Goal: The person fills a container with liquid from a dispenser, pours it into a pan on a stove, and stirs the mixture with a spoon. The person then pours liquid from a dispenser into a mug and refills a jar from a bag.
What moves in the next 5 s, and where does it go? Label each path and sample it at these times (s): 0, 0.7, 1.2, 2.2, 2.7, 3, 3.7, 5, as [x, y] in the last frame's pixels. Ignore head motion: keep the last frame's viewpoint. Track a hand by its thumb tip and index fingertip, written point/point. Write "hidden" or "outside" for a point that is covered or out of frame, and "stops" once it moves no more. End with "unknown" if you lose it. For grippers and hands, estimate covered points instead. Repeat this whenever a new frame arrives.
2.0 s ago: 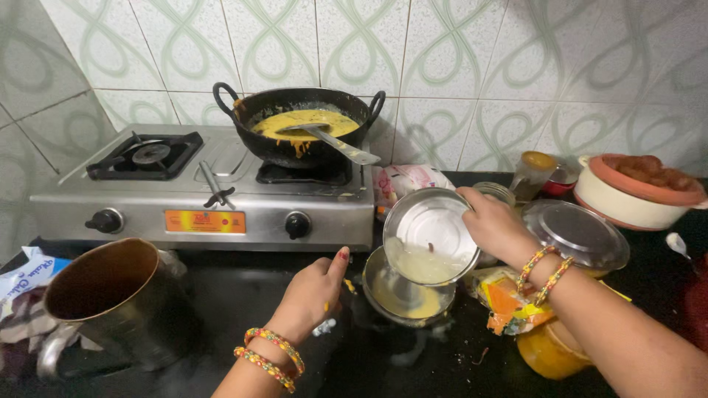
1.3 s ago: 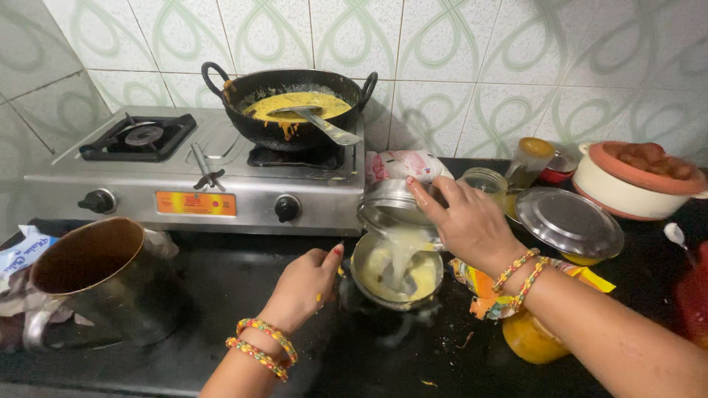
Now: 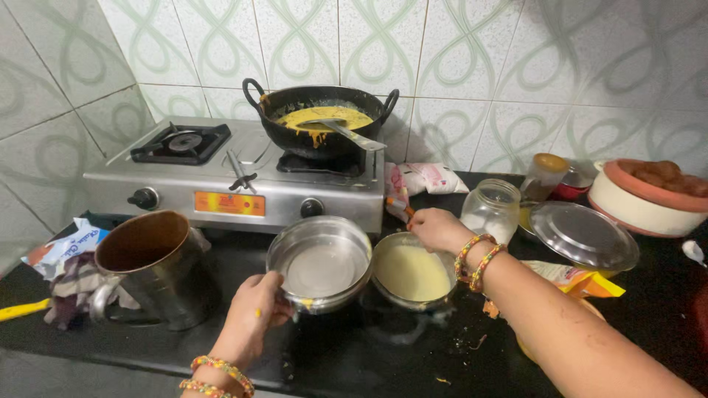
straight-sided steel container: [320, 263] [295, 299] [276, 289] hidden hidden hidden hidden hidden
rounded steel bowl: [414, 272] [435, 287] [407, 308] outside outside outside outside outside
left hand: [277, 276]/[285, 285] [278, 296]/[261, 288] [345, 277]/[358, 304] outside outside outside outside outside
right hand: [414, 226]/[413, 231] [473, 269]/[477, 272] [467, 304]/[469, 298] unknown

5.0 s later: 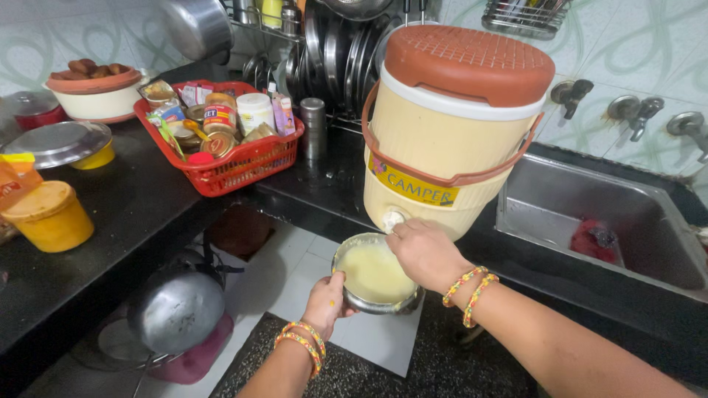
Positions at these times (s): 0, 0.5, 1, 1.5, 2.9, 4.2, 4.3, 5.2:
left hand: [341, 272]/[352, 283] [338, 271]/[351, 287] [334, 273]/[348, 285] [329, 263]/[327, 282] [384, 228]/[373, 215] [393, 218]/[378, 233] [393, 219]/[380, 239] [376, 239]/[373, 224]
right hand: [401, 252]/[397, 247] [405, 261]/[416, 270] [403, 273]/[398, 270] [401, 275]/[396, 271] [398, 280]/[398, 274] stops

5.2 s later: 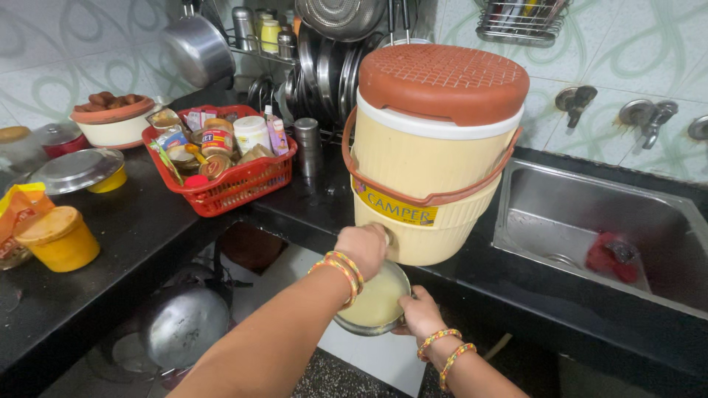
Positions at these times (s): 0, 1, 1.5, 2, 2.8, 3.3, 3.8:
rounded steel bowl: [376, 300] [372, 309] [282, 327] outside outside outside outside
left hand: [375, 253]/[372, 237] [401, 269]/[378, 252] [248, 268]/[233, 286] outside/[8, 374] outside outside unknown
right hand: [402, 298]/[402, 290] [394, 303]/[391, 296] [320, 296]/[312, 289] [127, 327]/[112, 334] outside outside outside

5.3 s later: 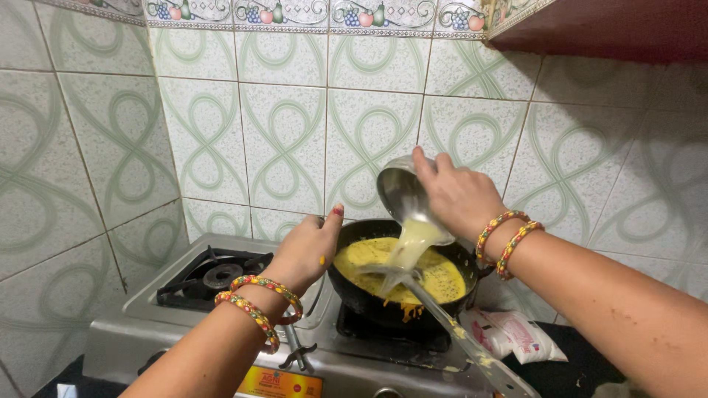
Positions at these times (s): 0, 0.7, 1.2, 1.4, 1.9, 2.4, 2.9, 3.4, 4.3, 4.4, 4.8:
rounded steel bowl: [412, 201] [509, 235] outside outside outside outside hidden hidden hidden hidden hidden
steel slotted spoon: [437, 313] [437, 313] [437, 313] [437, 313] [437, 313] [424, 285] [458, 281] [450, 280] [482, 246] [484, 253] [434, 274]
left hand: [337, 208]/[322, 232] [363, 225]/[345, 259] [420, 267]/[398, 309] [422, 306]/[398, 351] [362, 323]/[333, 359] [328, 303]/[295, 313] [339, 280]/[314, 291] [351, 266]/[329, 277] [331, 276]/[312, 284] stops
right hand: [437, 187]/[421, 148] [550, 229]/[537, 217] outside/[576, 379] outside outside [437, 313]/[466, 305] [557, 299]/[507, 287] [569, 278]/[523, 279] [566, 244]/[551, 253] [564, 247]/[553, 259] [498, 285]/[481, 285]

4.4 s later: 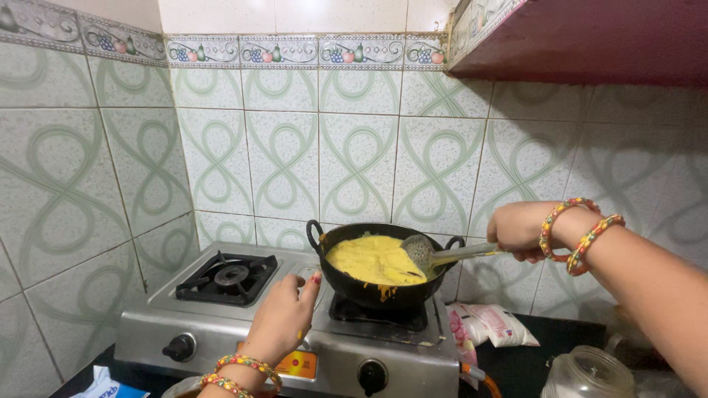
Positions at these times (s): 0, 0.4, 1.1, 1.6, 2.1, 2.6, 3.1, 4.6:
steel slotted spoon: [448, 254] [409, 276] [441, 240] [412, 244] [390, 267] [448, 264] [396, 262] [406, 276]
left hand: [316, 277]/[300, 287] [318, 278]/[304, 289] [329, 277]/[313, 292] [326, 284]/[311, 299] stops
right hand: [510, 245]/[503, 256] [462, 281]/[448, 282] [501, 262]/[494, 257] [469, 263]/[463, 263] [465, 280]/[440, 270] [537, 244]/[503, 248] [475, 263]/[452, 260] [448, 290]/[442, 289]

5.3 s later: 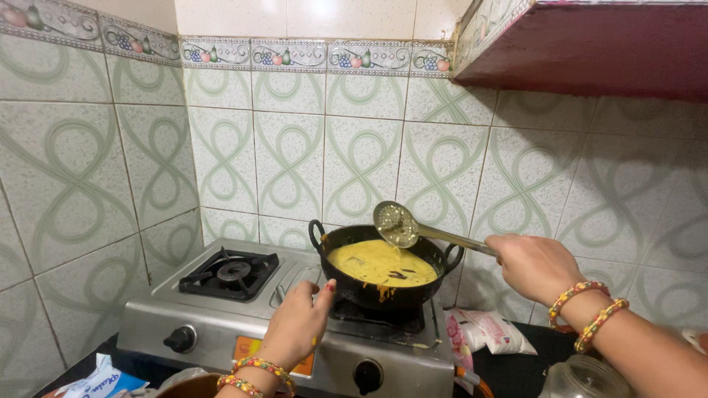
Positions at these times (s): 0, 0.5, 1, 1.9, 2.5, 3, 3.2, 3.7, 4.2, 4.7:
steel slotted spoon: [434, 233] [425, 256] [440, 271] [446, 298] stops
large steel mug: [190, 388] [190, 388] [190, 388] [190, 388] [190, 388] outside outside outside outside outside
left hand: [330, 283]/[314, 294] [307, 298]/[291, 307] [306, 298]/[290, 313] [259, 350]/[245, 349] outside outside outside outside outside outside
right hand: [508, 259]/[499, 256] [487, 275]/[478, 269] [484, 275]/[480, 278] [466, 265]/[467, 256] [493, 335]/[483, 332] [519, 371]/[506, 363] [538, 377]/[527, 366] outside outside outside

